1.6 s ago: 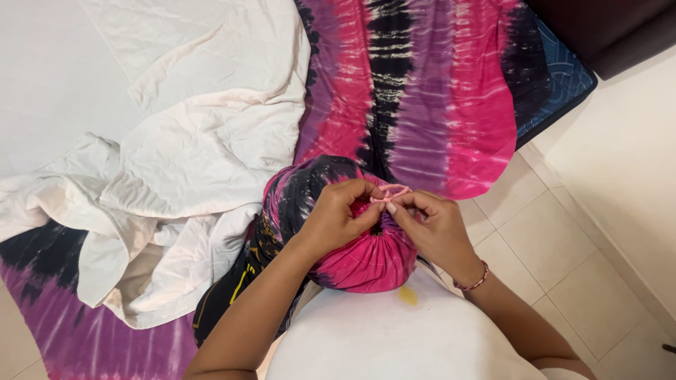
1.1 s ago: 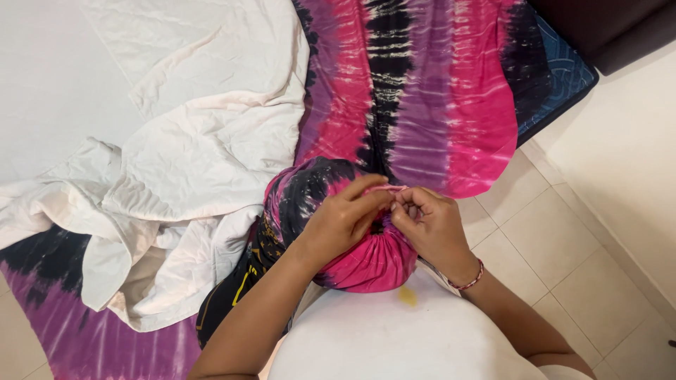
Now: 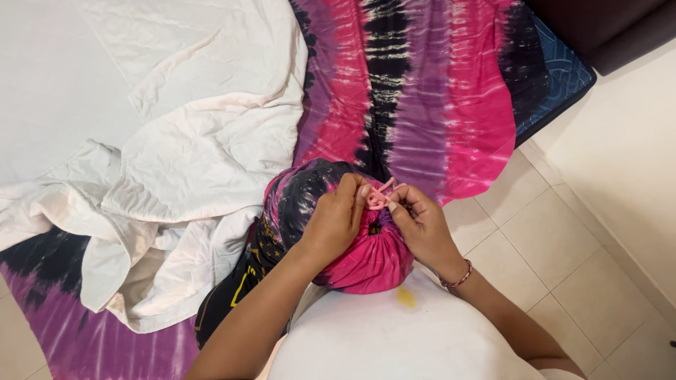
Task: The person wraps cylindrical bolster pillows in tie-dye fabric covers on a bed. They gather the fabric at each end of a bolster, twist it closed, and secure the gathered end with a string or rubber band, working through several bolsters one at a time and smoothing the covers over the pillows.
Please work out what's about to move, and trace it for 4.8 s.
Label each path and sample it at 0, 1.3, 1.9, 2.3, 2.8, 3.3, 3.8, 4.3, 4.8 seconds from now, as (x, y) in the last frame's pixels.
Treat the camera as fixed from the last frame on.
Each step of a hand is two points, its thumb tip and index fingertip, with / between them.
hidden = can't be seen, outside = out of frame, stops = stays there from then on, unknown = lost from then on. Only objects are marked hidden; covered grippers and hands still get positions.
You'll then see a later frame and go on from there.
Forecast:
left hand: (370, 189)/(366, 188) (385, 214)/(377, 198) (375, 204)/(368, 187) (379, 221)/(370, 194) (381, 218)/(383, 198) (376, 214)/(373, 209) (372, 214)/(368, 208) (371, 210)/(367, 203) (367, 204)/(360, 198)
right hand: (392, 205)/(388, 206) (500, 163)/(457, 137) (408, 211)/(408, 191) (541, 169)/(516, 173) (660, 180)/(642, 142) (410, 219)/(409, 213) (384, 209)/(380, 198) (379, 209)/(378, 202) (384, 201)/(377, 199)

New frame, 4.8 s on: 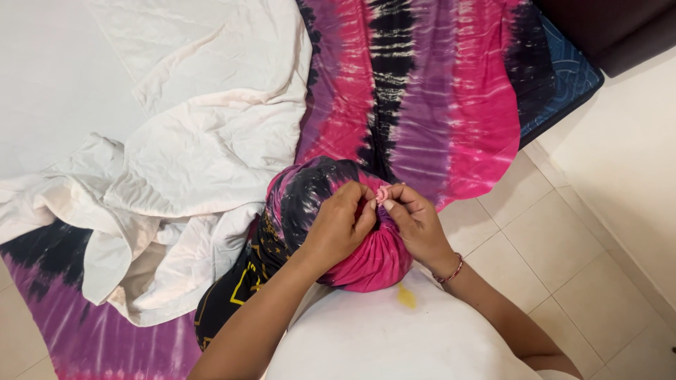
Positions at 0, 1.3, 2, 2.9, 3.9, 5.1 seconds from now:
pink, purple and black tie-dye bolster cover: (340, 224) (346, 225) (343, 217) (374, 186) (375, 193) (404, 207)
black and gold patterned bolster pillow: (251, 274) (255, 276) (255, 270) (269, 255) (269, 255) (291, 294)
left hand: (373, 203)/(366, 198) (373, 218)/(365, 197) (355, 232)/(371, 172) (374, 280)/(370, 270) (347, 261)/(353, 219) (323, 266)/(314, 280)
right hand: (391, 200)/(383, 199) (532, 186)/(535, 183) (405, 211)/(386, 171) (423, 120)/(424, 121) (431, 144)/(429, 141) (356, 198)/(355, 196)

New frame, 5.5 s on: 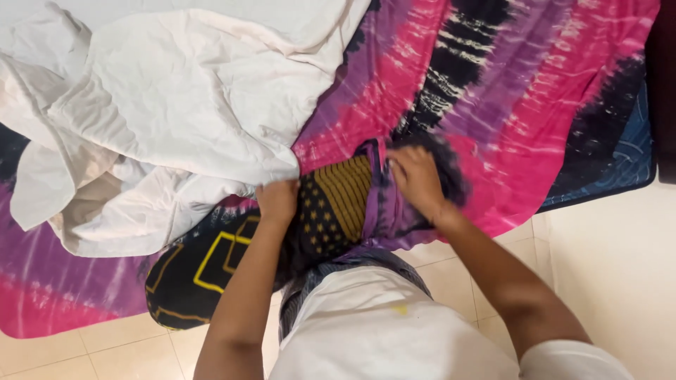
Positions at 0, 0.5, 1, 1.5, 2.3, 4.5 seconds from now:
pink, purple and black tie-dye bolster cover: (414, 192) (416, 161) (437, 137) (443, 172) (518, 183) (356, 158)
black and gold patterned bolster pillow: (296, 232) (292, 206) (297, 198) (309, 238) (326, 243) (287, 285)
left hand: (302, 185)/(295, 183) (326, 215)/(308, 168) (317, 195)/(308, 161) (364, 206)/(331, 158) (352, 248)/(336, 243) (29, 195)/(41, 191)
right hand: (391, 166)/(390, 154) (347, 204)/(376, 172) (453, 179)/(462, 160) (417, 178)/(428, 175) (560, 155)/(566, 147) (607, 150)/(591, 146)

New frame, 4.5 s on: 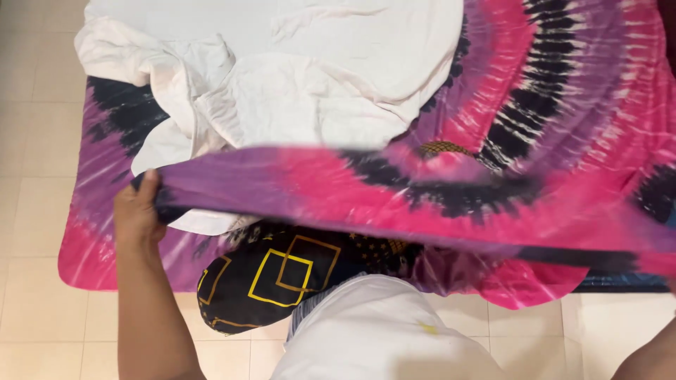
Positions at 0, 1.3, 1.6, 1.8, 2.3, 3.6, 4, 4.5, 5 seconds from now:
pink, purple and black tie-dye bolster cover: (407, 201) (390, 154) (424, 122) (387, 188) (404, 222) (402, 160) (447, 261) (509, 112) (470, 290)
left hand: (157, 174)/(161, 176) (76, 54)/(94, 77) (97, 145)/(91, 143) (145, 214)/(137, 218) (282, 131)/(271, 110) (325, 92)/(327, 79) (254, 160)/(255, 132) (299, 164)/(318, 142) (268, 215)/(261, 190)

